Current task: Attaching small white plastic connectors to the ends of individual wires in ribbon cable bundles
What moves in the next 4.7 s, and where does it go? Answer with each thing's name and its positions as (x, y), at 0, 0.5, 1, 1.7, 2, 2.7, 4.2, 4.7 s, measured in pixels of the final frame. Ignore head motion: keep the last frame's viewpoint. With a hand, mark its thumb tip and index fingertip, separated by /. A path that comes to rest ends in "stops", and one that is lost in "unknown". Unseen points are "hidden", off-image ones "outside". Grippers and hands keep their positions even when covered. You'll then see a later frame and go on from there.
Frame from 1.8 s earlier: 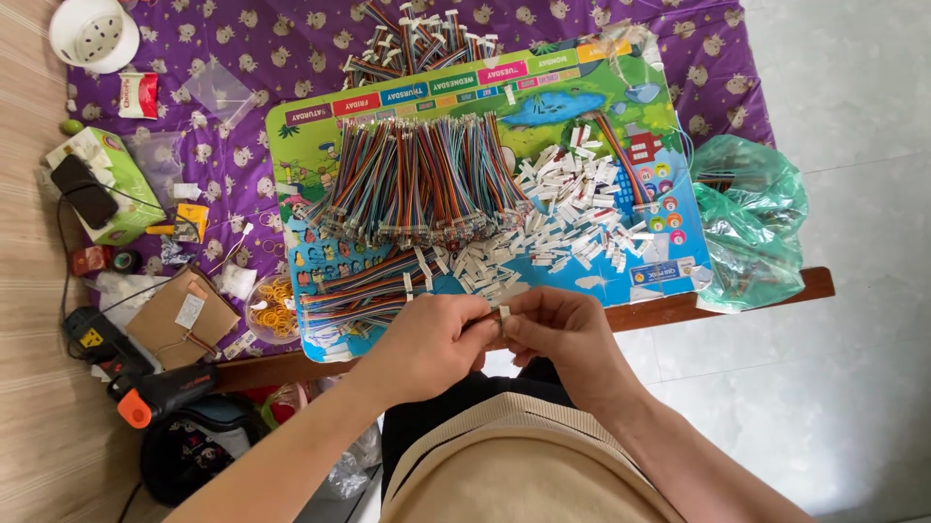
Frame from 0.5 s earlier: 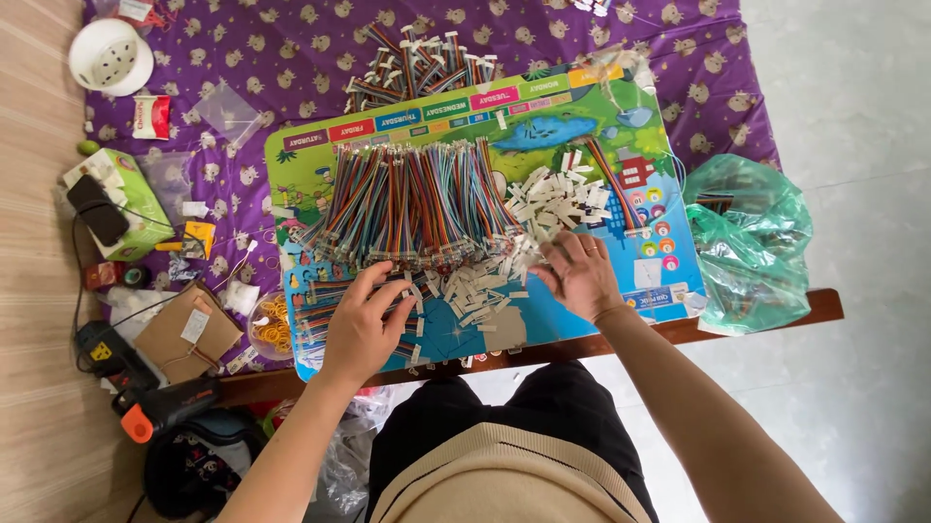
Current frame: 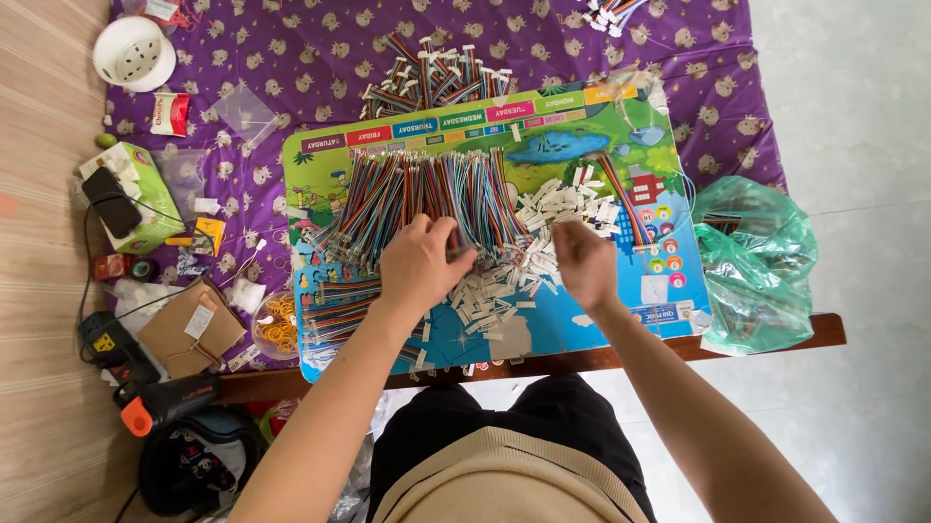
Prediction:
multicolored ribbon cable: (449, 206) (447, 204) (446, 212) (435, 292) (462, 358) (449, 359) (440, 367) (432, 350)
handful of white plastic connectors: (577, 250) (580, 250) (498, 288) (521, 360) (548, 304) (534, 340) (534, 310) (530, 314)
left hand: (476, 254)/(454, 233) (466, 228)/(445, 226) (473, 264)/(466, 268) (402, 221)/(424, 213) (508, 318)/(506, 335) (483, 329)/(490, 332) (482, 334)/(490, 340) (467, 317)/(477, 324)
right hand: (554, 229)/(554, 247) (589, 232)/(577, 220) (466, 246)/(455, 268) (474, 368)/(461, 370) (478, 284)/(478, 303) (490, 286)/(486, 323) (525, 271)/(483, 266) (512, 286)/(488, 274)

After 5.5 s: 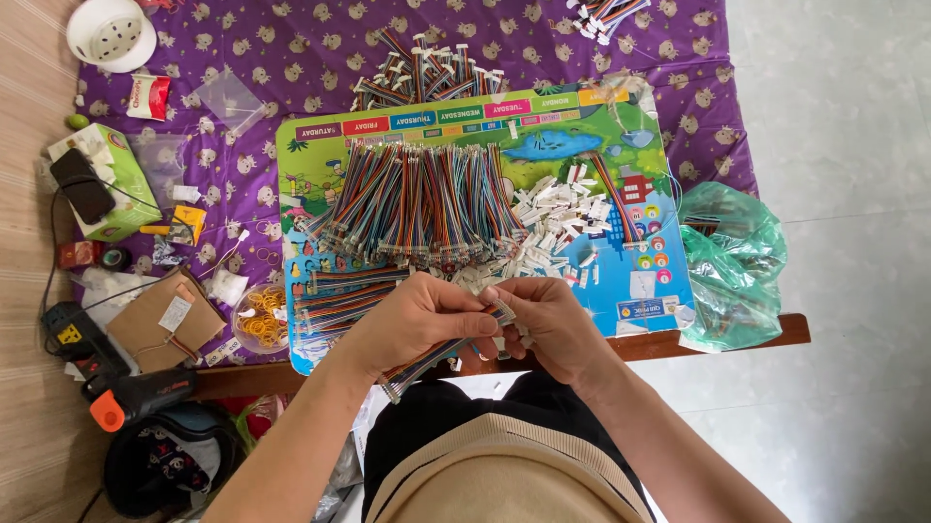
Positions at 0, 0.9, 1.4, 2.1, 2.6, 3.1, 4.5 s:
multicolored ribbon cable: (442, 350) (419, 355) (413, 356) (412, 357) (416, 349) (421, 332) hidden
handful of white plastic connectors: (528, 328) (543, 345) (549, 344) (532, 320) (532, 325) (532, 320) (505, 313)
small white plastic connector: (503, 311) (501, 321) (496, 322) (490, 320) (486, 330) (489, 307) hidden
left hand: (500, 328)/(501, 334) (489, 349)/(486, 357) (487, 350)/(489, 352) (489, 341)/(486, 346) (476, 341)/(475, 363) (481, 316)/(465, 340) (468, 268)/(485, 260)
right hand: (487, 293)/(477, 304) (515, 331)/(501, 321) (513, 330)/(498, 317) (493, 328)/(489, 320) (491, 334)/(481, 328) (490, 319)/(489, 309) (461, 287)/(464, 302)

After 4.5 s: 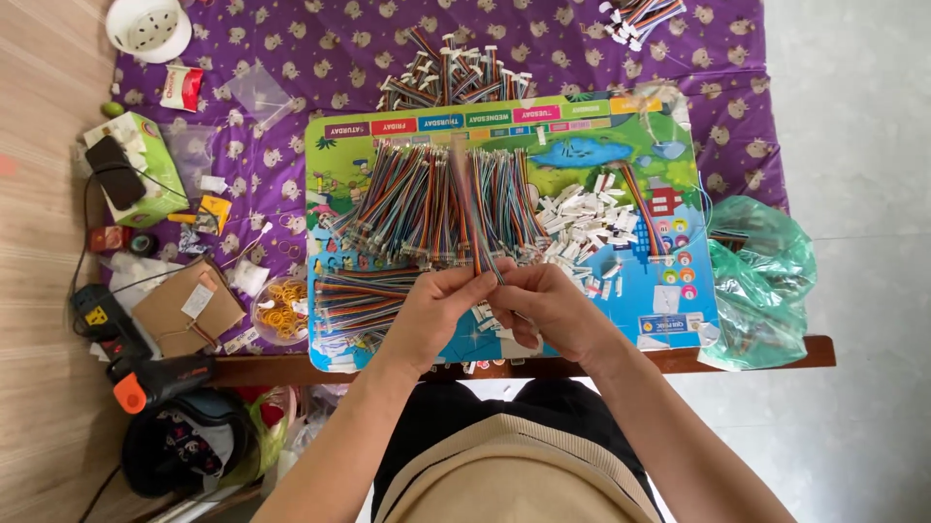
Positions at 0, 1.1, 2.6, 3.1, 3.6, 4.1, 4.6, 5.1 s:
multicolored ribbon cable: (473, 218) (496, 329) (496, 339) (492, 343) (481, 319) (473, 338) (477, 363) (456, 370)
handful of white plastic connectors: (529, 323) (575, 308) (575, 326) (571, 331) (570, 332) (563, 326) (575, 352) (590, 365)
small white plastic connector: hidden hidden hidden hidden hidden (543, 285) (534, 334) (536, 348)
left hand: (496, 276)/(513, 269) (532, 307)/(538, 311) (532, 319)/(540, 323) (535, 319)/(534, 331) (522, 302)/(528, 311) (516, 317)/(521, 326) (537, 355)/(536, 360) (527, 369)/(520, 376)
right hand: (486, 295)/(488, 309) (533, 258)/(521, 286) (529, 277)/(526, 305) (532, 279)/(526, 302) (537, 274)/(521, 294) (553, 303)/(524, 270) (531, 332)/(520, 330) (544, 353)/(530, 334)

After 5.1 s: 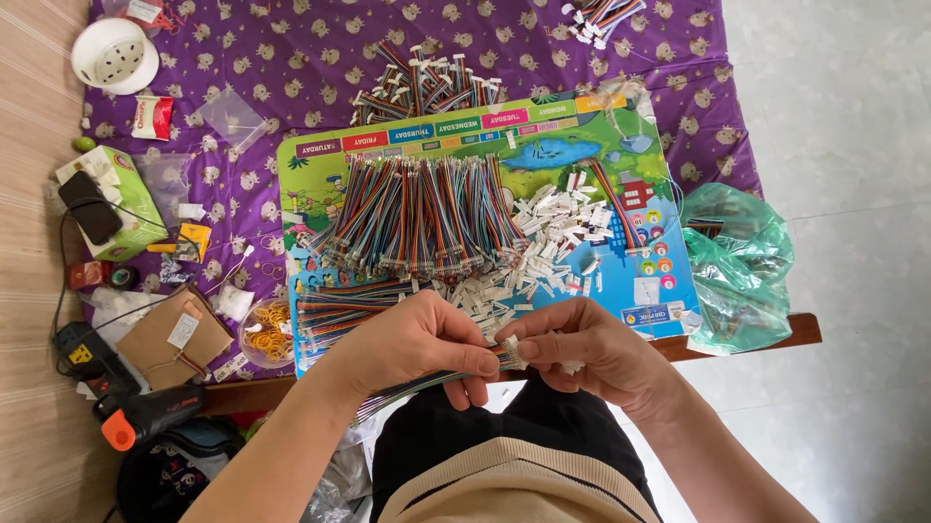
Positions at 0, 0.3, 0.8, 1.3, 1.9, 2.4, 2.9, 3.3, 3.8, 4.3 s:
multicolored ribbon cable: (432, 379) (432, 382) (425, 384) (422, 386) (423, 389) (423, 376) (412, 358) hidden hidden hidden
multicolored ribbon cable: hidden hidden hidden hidden hidden hidden hidden (439, 213) (477, 229) (454, 252)
handful of white plastic connectors: (566, 363) (564, 367) (556, 358) (554, 360) (546, 355) (539, 349) (525, 345) (539, 344) (507, 307) (516, 327)
small white plastic connector: (512, 350) (512, 352) (506, 358) (502, 359) (497, 364) (493, 352) (478, 345) hidden hidden hidden
left hand: (501, 373)/(496, 380) (498, 374)/(496, 380) (491, 379)/(491, 382) (486, 383)/(491, 389) (496, 383)/(492, 397) (486, 362)/(475, 392) (461, 354)/(456, 376) (456, 257)/(441, 225) (472, 276)/(466, 251) (477, 292)/(491, 290)
right hand: (521, 355)/(506, 337) (523, 358)/(504, 338) (512, 367)/(500, 347) (506, 365)/(498, 351) (499, 371)/(494, 357) (493, 359)/(487, 345) (481, 349)/(480, 336) (506, 305)/(500, 306) (484, 265)/(469, 273) (477, 333)/(473, 332)

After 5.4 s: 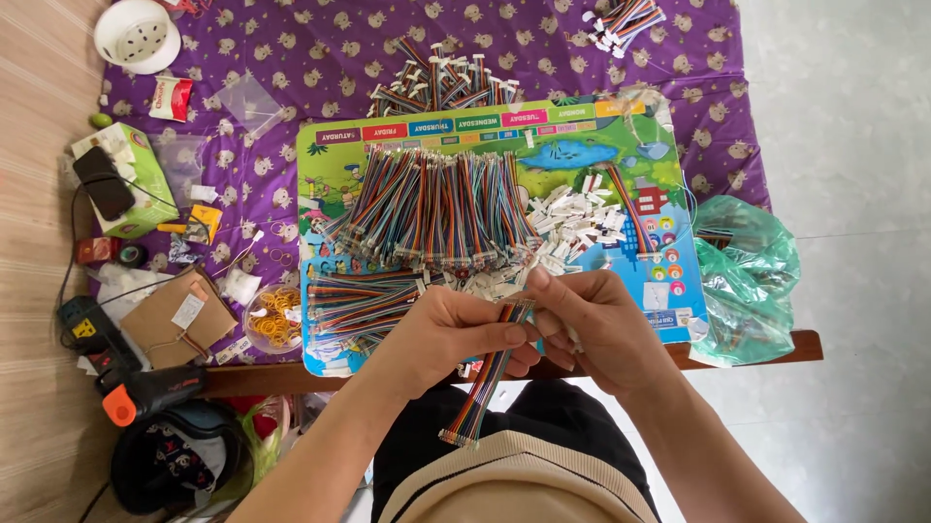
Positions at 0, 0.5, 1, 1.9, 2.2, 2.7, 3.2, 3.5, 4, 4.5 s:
multicolored ribbon cable: (487, 370) (486, 378) (466, 353) (438, 378) (440, 376) (434, 370) (431, 372) stops
handful of white plastic connectors: (570, 337) (570, 348) (562, 325) (576, 365) (578, 365) (572, 367) (569, 365) (572, 367) (565, 347) (562, 349)
left hand: (525, 338)/(531, 342) (529, 348)/(531, 355) (510, 314)/(518, 319) (512, 382)/(501, 386) (512, 383)/(504, 386) (501, 370)/(497, 372) (500, 374)/(503, 374) (503, 372)/(505, 374) (498, 364)/(496, 369) (500, 378)/(503, 382)
right hand: (532, 274)/(540, 330) (532, 278)/(527, 333) (554, 302)/(528, 274) (531, 358)/(520, 344) (532, 355)/(519, 342) (525, 357)/(510, 337) (522, 360)/(511, 347) (524, 357)/(511, 347) (517, 353)/(513, 337) (517, 369)/(512, 359)

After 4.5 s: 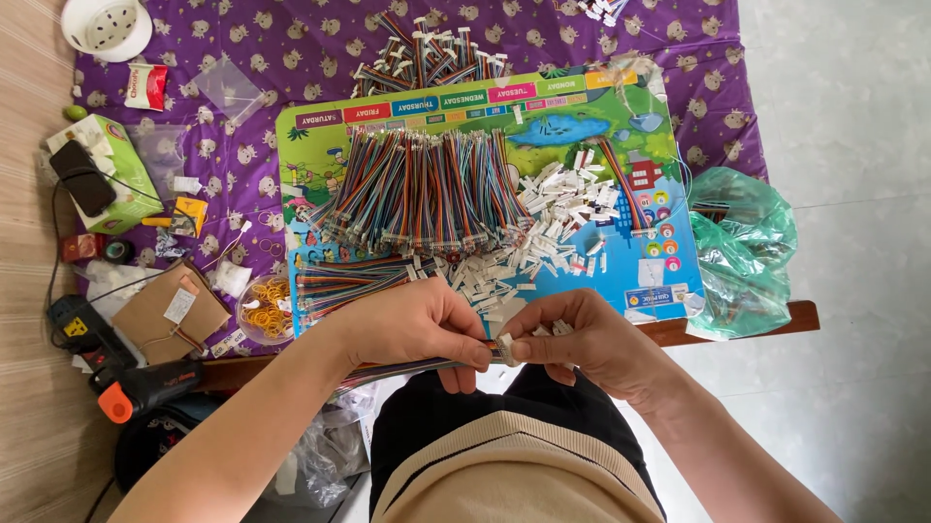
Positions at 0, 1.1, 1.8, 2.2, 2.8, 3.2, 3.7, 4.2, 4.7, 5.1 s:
multicolored ribbon cable: (420, 365) (421, 344) (423, 341) (432, 336) (435, 323) (355, 285) hidden hidden hidden hidden
multicolored ribbon cable: hidden hidden hidden hidden hidden hidden hidden (446, 195) (443, 202) (442, 222)
handful of white plastic connectors: (554, 331) (539, 327) (539, 326) (545, 323) (547, 326) (562, 320) (539, 314) (499, 283) (510, 294) (518, 294)
small white plastic connector: (505, 346) (496, 329) (497, 330) (504, 325) (504, 316) (421, 283) hidden hidden hidden hidden
left hand: (490, 363)/(494, 368) (482, 341)/(479, 369) (484, 333)/(474, 363) (484, 339)/(476, 358) (480, 322)/(476, 332) (414, 294)/(412, 292) (441, 235)/(440, 236) (457, 243)/(430, 241) (473, 265)/(487, 259) (480, 263)/(497, 261)
right hand: (509, 353)/(503, 344) (497, 336)/(493, 323) (496, 333)/(491, 322) (504, 328)/(500, 318) (501, 318)/(498, 311) (541, 280)/(529, 286) (515, 275)/(498, 280) (480, 229)/(465, 244) (473, 283)/(471, 286) (483, 296)/(486, 302)

